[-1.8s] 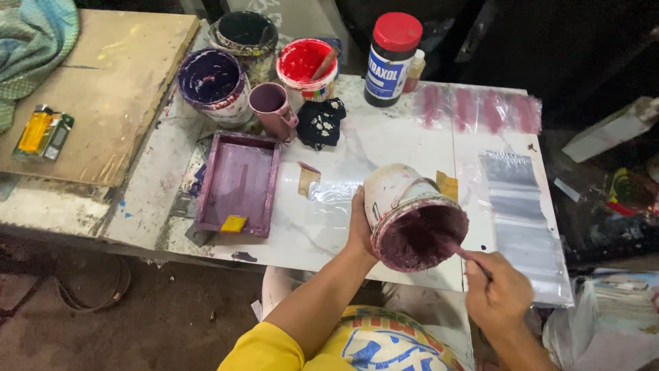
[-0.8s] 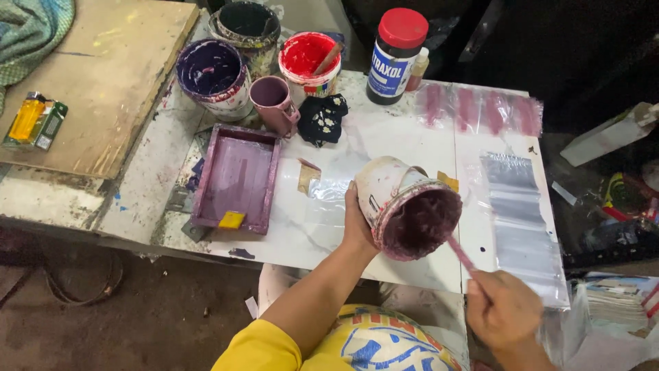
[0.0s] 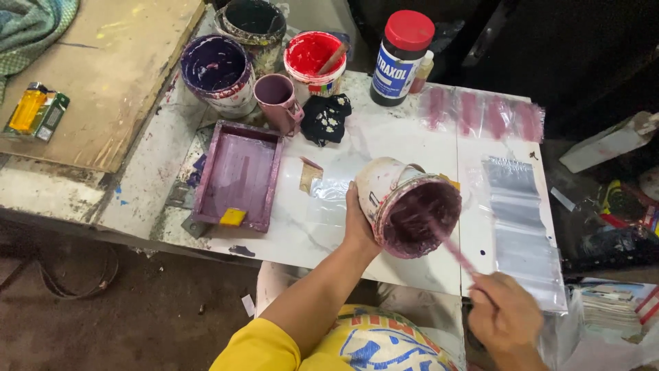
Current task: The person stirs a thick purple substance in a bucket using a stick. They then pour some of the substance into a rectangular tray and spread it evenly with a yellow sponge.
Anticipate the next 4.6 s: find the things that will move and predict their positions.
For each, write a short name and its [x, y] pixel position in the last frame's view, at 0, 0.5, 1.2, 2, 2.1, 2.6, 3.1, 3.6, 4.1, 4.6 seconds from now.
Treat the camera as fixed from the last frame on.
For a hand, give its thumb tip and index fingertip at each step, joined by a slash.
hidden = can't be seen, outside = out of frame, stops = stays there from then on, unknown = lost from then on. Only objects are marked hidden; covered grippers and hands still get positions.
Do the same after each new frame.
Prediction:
paint-coated stirring stick: [453, 250] [464, 259] [451, 249] [442, 256] [459, 251] [441, 265] [454, 248] [450, 252] [437, 255] [439, 251]
right hand: [481, 286]/[472, 277] [487, 297]/[485, 283] [462, 262]/[455, 253] [451, 268]/[444, 258] [471, 265]/[457, 248] [465, 283]/[455, 276] [461, 282]/[461, 268] [456, 266]/[456, 258] [447, 264]/[441, 257] [454, 266]/[450, 256]

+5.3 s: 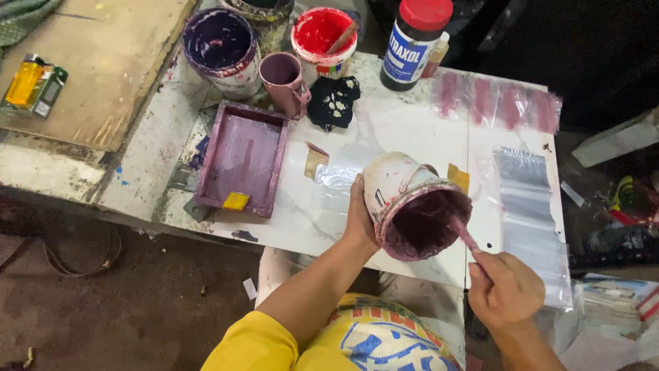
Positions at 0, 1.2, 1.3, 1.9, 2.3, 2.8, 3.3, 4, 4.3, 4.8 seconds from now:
paint-coated stirring stick: [466, 238] [450, 250] [462, 237] [442, 256] [447, 242] [449, 249] [435, 249] [455, 246] [451, 250] [442, 260]
right hand: [477, 266]/[479, 253] [474, 269]/[466, 260] [480, 271]/[479, 258] [454, 265]/[449, 257] [446, 262]/[448, 250] [457, 260]/[454, 250] [450, 269]/[444, 258] [455, 261]/[457, 252] [488, 301]/[479, 287] [478, 296]/[468, 286]

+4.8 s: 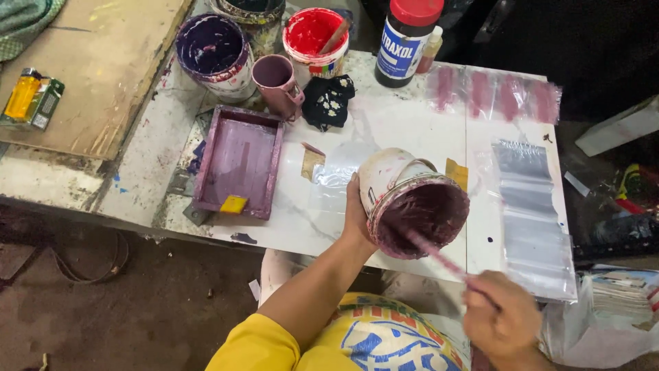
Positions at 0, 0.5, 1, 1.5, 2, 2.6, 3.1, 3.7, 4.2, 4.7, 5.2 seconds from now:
paint-coated stirring stick: [440, 257] [428, 259] [442, 246] [453, 240] [444, 240] [433, 248] [463, 243] [430, 268] [421, 252] [415, 244] [433, 252]
right hand: [477, 292]/[467, 282] [441, 278]/[434, 266] [469, 264]/[455, 252] [469, 251]/[474, 243] [464, 259]/[470, 253] [456, 269]/[455, 259] [502, 282]/[494, 269] [450, 289]/[438, 285] [438, 273]/[433, 261] [423, 263]/[419, 250] [447, 269]/[441, 257]

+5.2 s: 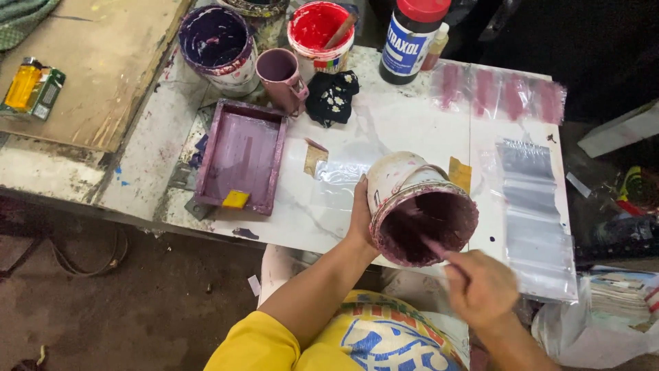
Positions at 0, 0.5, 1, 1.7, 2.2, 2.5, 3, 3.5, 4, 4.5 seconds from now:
paint-coated stirring stick: [436, 248] [466, 247] [466, 245] [469, 250] [459, 264] [440, 246] [450, 254] [470, 240] [444, 264] [436, 251]
right hand: [450, 265]/[443, 253] [487, 264]/[478, 250] [513, 266]/[503, 257] [504, 304]/[498, 290] [492, 290]/[492, 277] [453, 262]/[448, 249] [487, 276]/[479, 273] [488, 272]/[480, 257] [464, 288]/[461, 275] [448, 269]/[444, 254]

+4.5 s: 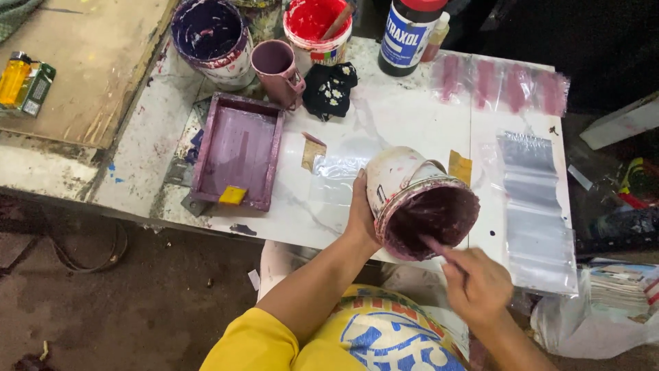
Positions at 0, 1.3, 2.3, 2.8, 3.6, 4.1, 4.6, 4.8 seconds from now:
white bucket of mauve paint: [421, 204] [372, 194] [408, 117] [400, 81] [400, 72] stops
paint-coated stirring stick: [437, 247] [408, 242] [415, 137] [425, 78] [426, 67] stops
left hand: [360, 170]/[400, 170] [314, 175]/[358, 171] [356, 109]/[359, 109] [356, 96]/[360, 97] [291, 226]/[295, 220] [237, 208]/[234, 200] [202, 207]/[197, 197] [211, 208]/[206, 195]
right hand: [448, 266]/[444, 251] [412, 228]/[413, 206] [409, 157]/[407, 147] [414, 119]/[417, 99] [370, 221]/[364, 206] [338, 245]/[330, 231] [380, 170]/[391, 144] [388, 138]/[403, 122]

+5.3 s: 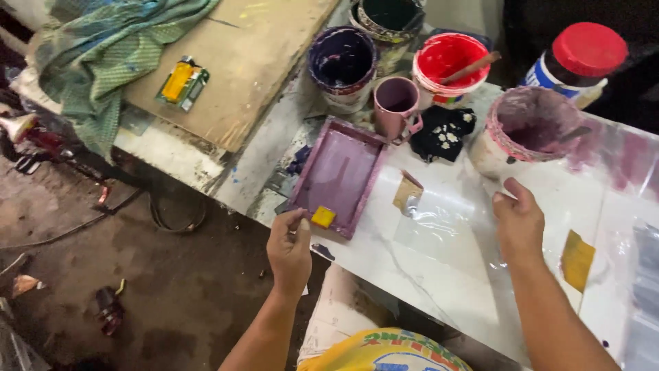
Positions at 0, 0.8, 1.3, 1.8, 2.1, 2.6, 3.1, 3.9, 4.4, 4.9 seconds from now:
purple rectangular screen tray: [338, 177] [345, 176] [351, 175] [408, 227] [505, 262] [545, 266] [552, 271] [573, 288] [560, 282] [553, 278]
small yellow squeegee: [323, 216] [323, 216] [333, 220] [403, 281] [502, 320] [548, 321] [553, 326] [572, 344] [562, 338] [556, 334]
left hand: [303, 222]/[303, 212] [308, 183]/[303, 179] [307, 180]/[305, 176] [362, 234]/[358, 227] [457, 267]/[454, 259] [494, 269]/[493, 259] [500, 273]/[499, 263] [516, 286]/[519, 276] [508, 284]/[511, 273] [503, 282]/[504, 272]
right hand: [498, 200]/[511, 183] [373, 214]/[376, 199] [379, 213]/[379, 198] [449, 271]/[447, 249] [551, 314]/[552, 297] [604, 317]/[596, 299] [617, 325]/[602, 306] [650, 349]/[628, 326] [632, 339]/[611, 319] [626, 333]/[603, 314]

